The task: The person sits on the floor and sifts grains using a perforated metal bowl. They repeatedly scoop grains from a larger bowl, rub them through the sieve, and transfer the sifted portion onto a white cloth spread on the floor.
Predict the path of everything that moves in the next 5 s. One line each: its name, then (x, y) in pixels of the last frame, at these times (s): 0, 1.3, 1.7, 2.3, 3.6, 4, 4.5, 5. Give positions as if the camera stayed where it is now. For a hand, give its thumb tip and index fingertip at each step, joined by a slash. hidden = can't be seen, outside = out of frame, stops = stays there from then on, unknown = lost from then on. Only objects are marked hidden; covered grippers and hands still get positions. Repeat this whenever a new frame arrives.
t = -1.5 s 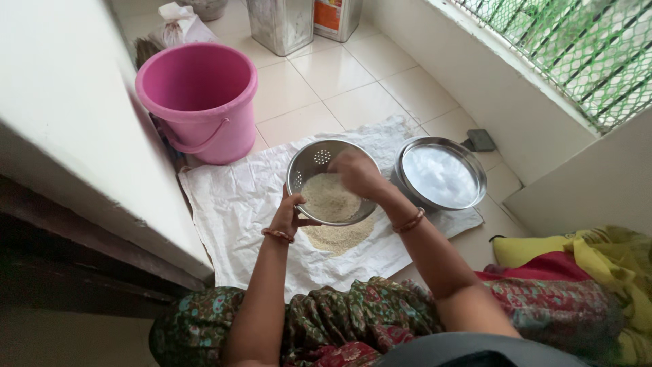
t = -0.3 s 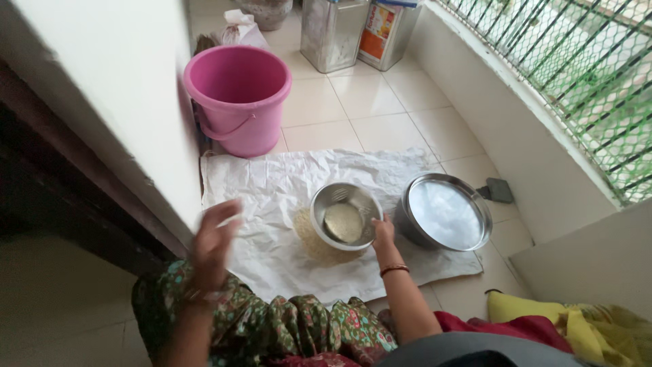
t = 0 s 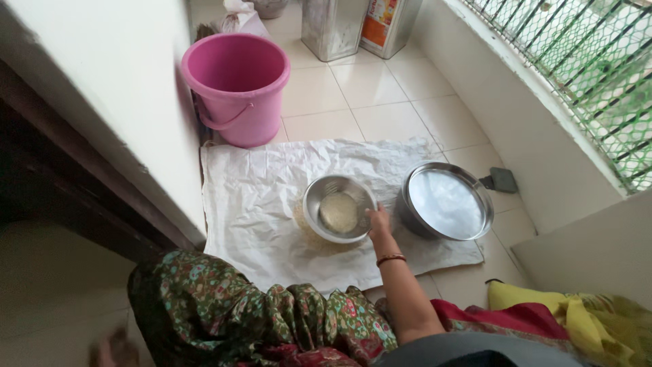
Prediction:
left hand: (133, 302)/(125, 294) (279, 298)/(283, 320) (323, 343)/(320, 359) outside (313, 224)/(310, 205) (321, 229)/(308, 208) (315, 220)/(311, 192) (313, 215)/(310, 189)
right hand: (366, 205)/(372, 197) (371, 208)/(374, 200) (372, 208)/(375, 201) (371, 206)/(379, 195) (333, 231)/(336, 208) (340, 199)/(335, 197) (330, 202)/(335, 189) (333, 218)/(328, 195)

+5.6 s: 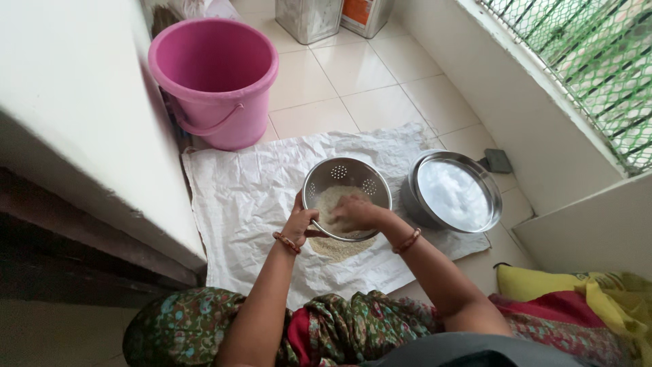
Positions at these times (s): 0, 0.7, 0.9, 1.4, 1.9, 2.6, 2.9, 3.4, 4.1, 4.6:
perforated steel bowl: (346, 199) (348, 199) (348, 198) (350, 200) (352, 202) (353, 203) (350, 202) (347, 198) (348, 201) (346, 220)
left hand: (318, 215)/(310, 187) (318, 215)/(311, 184) (318, 215)/(312, 183) (320, 217)/(314, 188) (321, 216)/(316, 187) (321, 216)/(316, 185) (321, 214)/(314, 185) (318, 215)/(310, 186) (318, 213)/(308, 184) (314, 207)/(296, 180)
right hand: (346, 226)/(335, 216) (333, 227)/(328, 222) (351, 190)/(344, 181) (341, 217)/(333, 201) (332, 217)/(323, 200) (327, 216)/(327, 203) (326, 226)/(325, 217) (347, 204)/(338, 189) (351, 190)/(346, 182) (367, 193)/(361, 182)

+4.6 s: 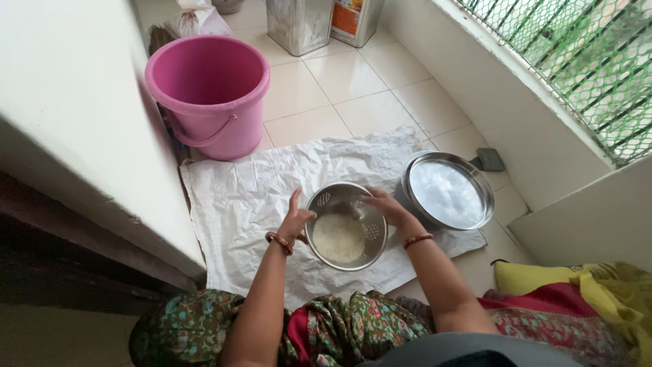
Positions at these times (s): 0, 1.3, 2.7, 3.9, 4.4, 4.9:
perforated steel bowl: (345, 226) (339, 224) (344, 196) (344, 189) (347, 193) (349, 196)
left hand: (314, 214)/(296, 189) (315, 235)/(306, 213) (315, 212)/(305, 186) (314, 203)/(306, 178) (315, 205)/(307, 179) (317, 209)/(308, 179)
right hand: (365, 199)/(359, 189) (331, 244)/(324, 231) (329, 234)/(318, 218) (326, 214)/(316, 196) (325, 224)/(316, 210) (331, 223)/(324, 221)

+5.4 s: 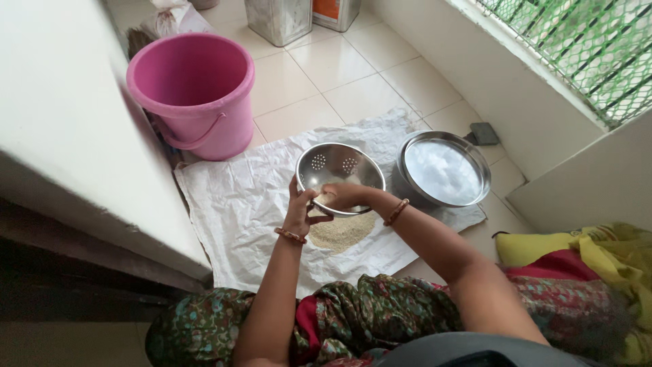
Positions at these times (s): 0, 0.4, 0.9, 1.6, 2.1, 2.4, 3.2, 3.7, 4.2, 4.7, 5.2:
left hand: (315, 192)/(298, 171) (313, 197)/(305, 169) (312, 197)/(301, 170) (310, 199)/(300, 171) (311, 200)/(304, 170) (311, 202)/(306, 172) (315, 201)/(307, 173) (313, 198)/(302, 169) (314, 201)/(303, 175) (313, 201)/(301, 173) (296, 184)/(288, 177)
right hand: (321, 208)/(319, 198) (343, 161)/(335, 156) (324, 207)/(323, 202) (339, 192)/(334, 187) (340, 181)/(333, 173) (344, 157)/(339, 157) (343, 190)/(327, 189) (354, 179)/(353, 162) (338, 195)/(334, 188) (365, 150)/(366, 138) (366, 179)/(366, 165)

